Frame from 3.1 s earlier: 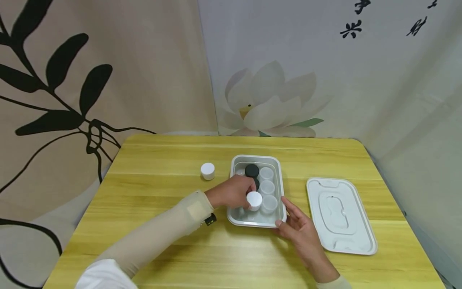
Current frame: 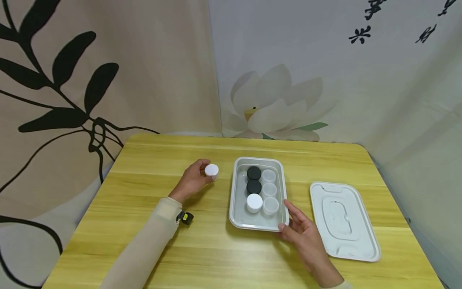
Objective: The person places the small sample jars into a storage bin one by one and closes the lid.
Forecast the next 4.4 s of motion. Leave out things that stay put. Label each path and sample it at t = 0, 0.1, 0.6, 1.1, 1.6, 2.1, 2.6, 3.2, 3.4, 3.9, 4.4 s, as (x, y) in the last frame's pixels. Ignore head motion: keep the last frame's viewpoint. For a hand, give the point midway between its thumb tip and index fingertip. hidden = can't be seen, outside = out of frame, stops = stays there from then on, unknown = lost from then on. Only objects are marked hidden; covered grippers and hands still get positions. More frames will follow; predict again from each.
small white-capped sample jar: (212, 172) (212, 172) (212, 170) (224, 174) (243, 190) (256, 206) (259, 212) (258, 215) (257, 216) (258, 217) (261, 217)
left hand: (208, 169) (208, 170) (209, 169) (221, 172) (240, 190) (253, 207) (254, 214) (252, 216) (251, 216) (251, 216) (259, 210)

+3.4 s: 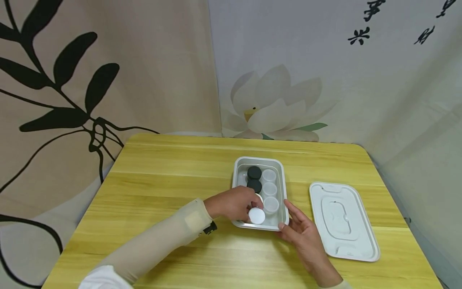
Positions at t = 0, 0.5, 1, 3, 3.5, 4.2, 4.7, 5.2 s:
white plastic bin lid: (343, 221) (343, 221) (343, 221) (343, 221) (347, 223) (358, 212) (325, 201) (288, 161)
left hand: (251, 216) (251, 215) (259, 210) (319, 242) (320, 236) (318, 225) (278, 209) (243, 173)

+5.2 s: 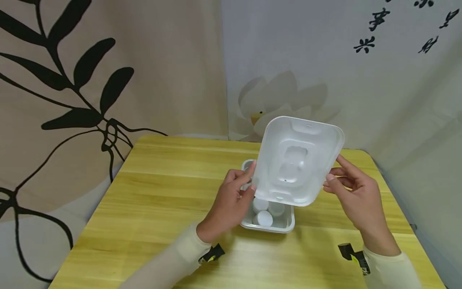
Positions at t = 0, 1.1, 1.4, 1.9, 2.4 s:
white plastic bin lid: (297, 161) (272, 182) (268, 192) stops
left hand: (251, 173) (236, 173) (235, 182) (234, 187) (234, 187)
right hand: (326, 166) (302, 187) (297, 197) (291, 200) (289, 198)

